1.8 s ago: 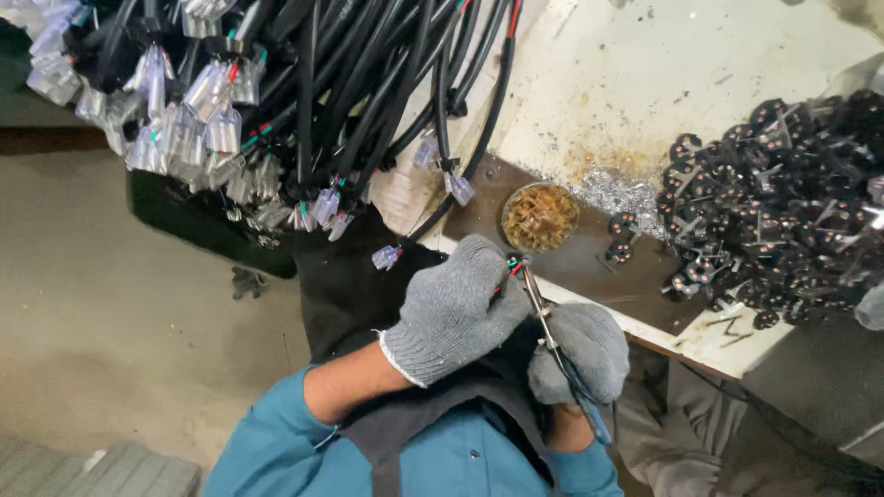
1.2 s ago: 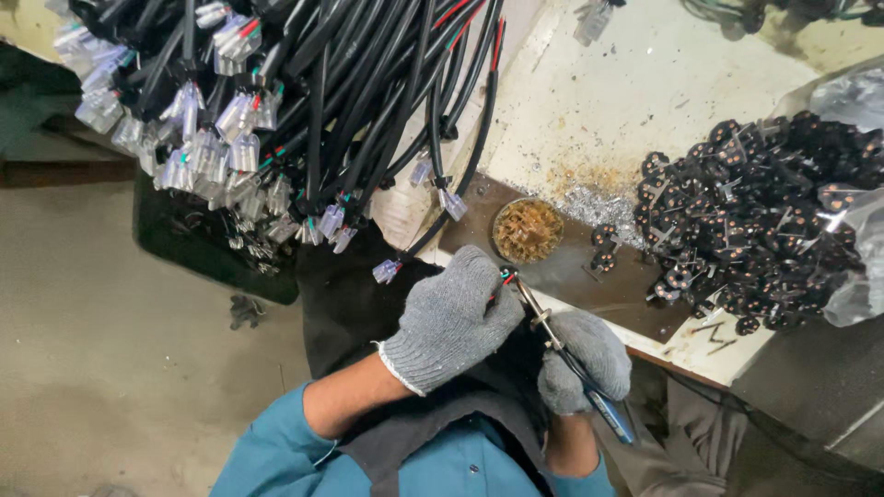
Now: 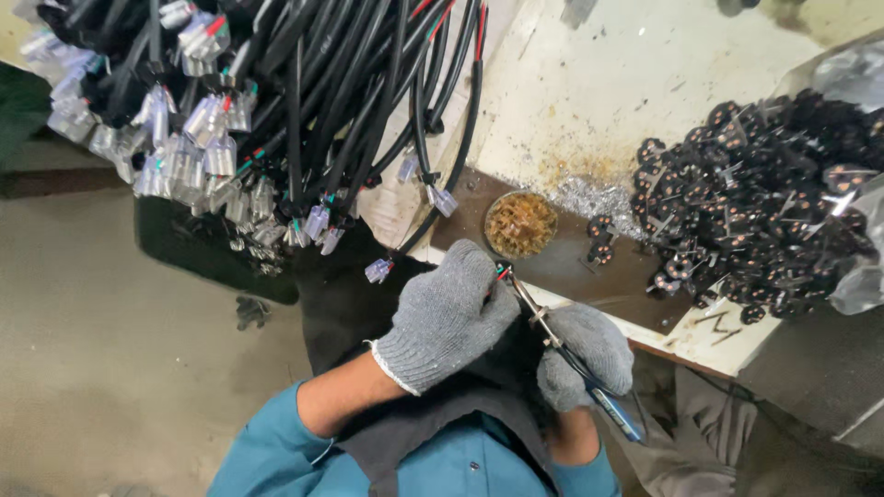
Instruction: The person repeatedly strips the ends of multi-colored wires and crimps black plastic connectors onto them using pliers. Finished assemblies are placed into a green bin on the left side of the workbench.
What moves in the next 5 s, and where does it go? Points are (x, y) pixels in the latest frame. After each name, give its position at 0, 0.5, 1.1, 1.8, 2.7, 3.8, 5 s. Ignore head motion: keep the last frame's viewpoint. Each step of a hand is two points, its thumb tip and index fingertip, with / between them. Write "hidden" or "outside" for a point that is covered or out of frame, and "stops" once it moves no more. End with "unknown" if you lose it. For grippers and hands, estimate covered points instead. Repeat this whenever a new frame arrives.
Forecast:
blue-handled soldering iron: (570, 359) (574, 352) (597, 349) (630, 319) (580, 314) (582, 302) (567, 280)
black cable with colored wires and round connector: (495, 283) (494, 280) (499, 274) (501, 270) (475, 265) (479, 273) hidden
left hand: (511, 294)/(488, 285) (509, 288)/(488, 281) (512, 282)/(491, 273) (511, 274)/(492, 264) (490, 269)/(465, 269) (497, 269)/(472, 264) unknown
right hand: (548, 340)/(554, 319) (552, 334)/(556, 315) (582, 332)/(584, 307) (623, 285)/(643, 268) (580, 281)/(594, 268) (580, 268)/(594, 256) (558, 253)/(573, 242)

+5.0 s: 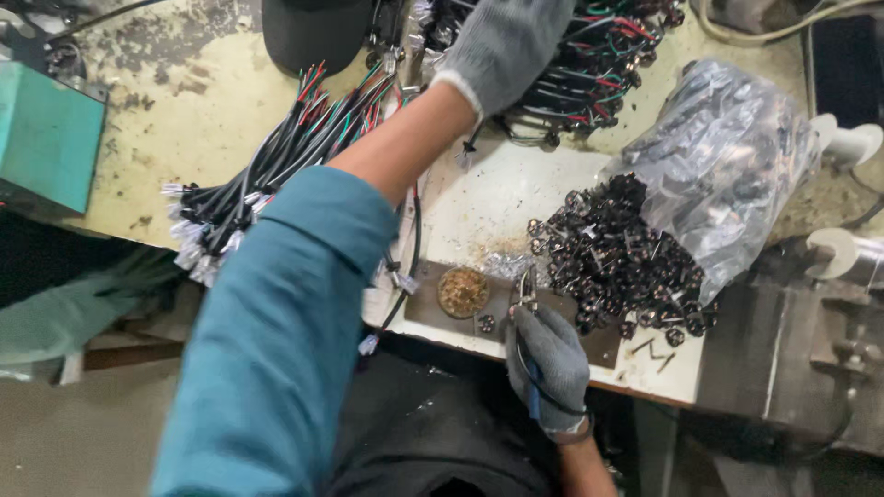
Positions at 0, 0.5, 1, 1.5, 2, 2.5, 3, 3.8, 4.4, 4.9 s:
blue-handled soldering iron: (526, 345) (577, 365) (580, 346) (576, 345) (585, 390) (561, 379) (563, 384) (566, 384) (547, 373) (558, 375)
black cable with colored wires and clear terminals: (416, 260) (416, 260) (407, 215) (301, 212) (432, 379) (470, 359) (472, 374) (469, 363) (466, 389) (445, 358)
right hand: (515, 326)/(520, 311) (561, 349)/(563, 336) (564, 345)/(569, 321) (554, 334)/(563, 308) (545, 386)/(567, 353) (523, 379)/(561, 338) (511, 391)/(553, 349) (517, 388)/(561, 348) (518, 375)/(541, 337) (528, 354)/(536, 337)

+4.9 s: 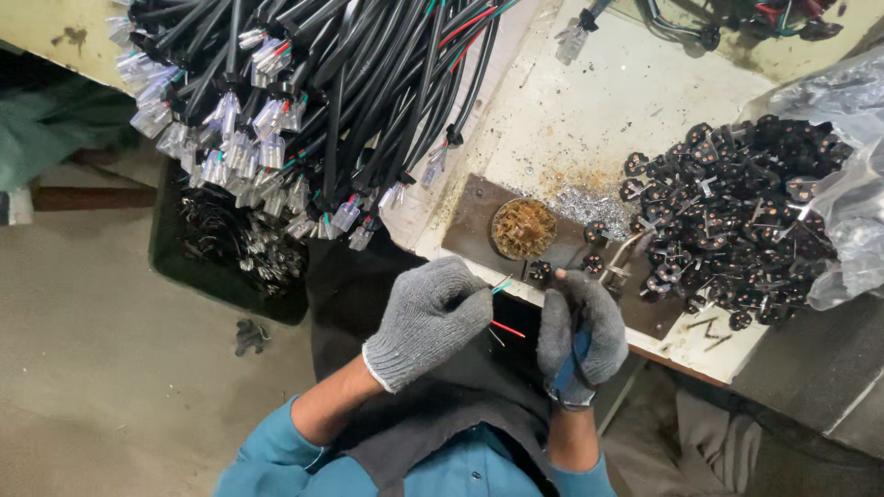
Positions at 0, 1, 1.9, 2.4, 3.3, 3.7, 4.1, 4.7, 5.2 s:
blue-handled soldering iron: (586, 324) (591, 369) (584, 367) (594, 362) (589, 364) (580, 365) (589, 357) (650, 356) (633, 329)
black cable with colored wires and clear terminals: (489, 309) (504, 302) (504, 302) (504, 302) (505, 305) (504, 301) (503, 297) (507, 288) (486, 276)
small round black connector: (540, 272) (540, 272) (540, 272) (540, 272) (540, 272) (540, 272) (540, 272) (519, 272) (494, 264)
left hand: (488, 299)/(479, 296) (507, 308)/(497, 297) (516, 308)/(495, 300) (518, 309)/(499, 299) (520, 311)/(500, 300) (524, 307)/(500, 294) (522, 303)/(499, 292) (520, 293)/(502, 284) (502, 282)/(481, 280)
right hand: (556, 293)/(573, 280) (585, 361)/(584, 334) (562, 346)/(565, 330) (571, 351)/(572, 327) (571, 348)/(572, 332) (570, 343)/(565, 323) (568, 335)/(565, 321) (648, 344)/(655, 326) (616, 312)/(661, 285)

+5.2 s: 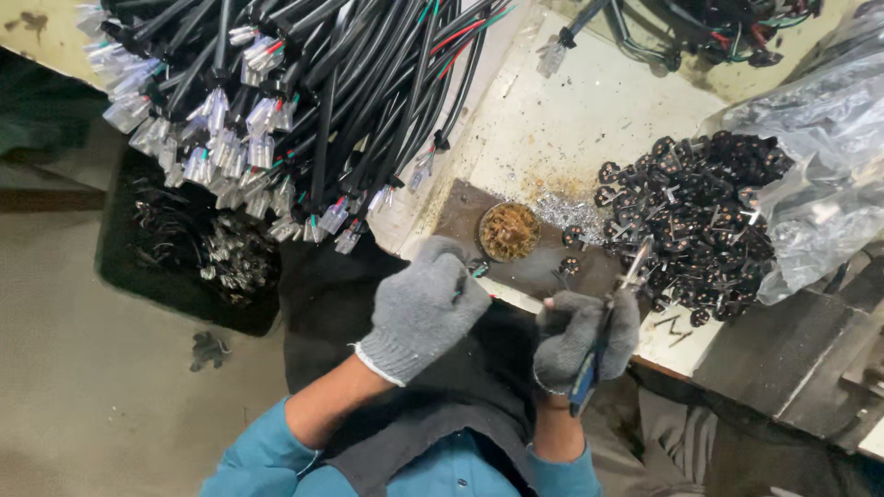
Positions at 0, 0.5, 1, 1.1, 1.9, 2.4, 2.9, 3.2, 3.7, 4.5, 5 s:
blue-handled soldering iron: (604, 329) (575, 317) (565, 324) (585, 335) (557, 333) (572, 336) (598, 335) (564, 342) (565, 339) (549, 329) (579, 330)
black cable with colored wires and clear terminals: (466, 280) (470, 275) (472, 279) (471, 284) (486, 289) (496, 320) (506, 338) (503, 340) (496, 326) (491, 323) (483, 318)
small round black connector: (478, 266) (482, 260) (483, 261) (483, 264) (493, 271) (510, 298) (512, 321) (510, 318) (505, 312) hidden hidden
left hand: (481, 286)/(461, 284) (487, 281)/(462, 273) (484, 283)/(467, 274) (482, 285)/(465, 276) (487, 328)/(489, 295) (499, 339)/(508, 308) (503, 352)/(500, 336) (497, 344)/(495, 337) (496, 347)/(493, 327) (489, 344)/(488, 325) (484, 334)/(476, 318)
right hand: (588, 313)/(628, 287) (565, 298)/(585, 274) (560, 303)/(569, 277) (587, 322)/(596, 299) (513, 315)/(531, 291) (523, 330)/(579, 307) (567, 332)/(609, 308) (507, 348)/(561, 316) (517, 336)/(569, 310) (524, 327)/(574, 296) (553, 313)/(595, 299)

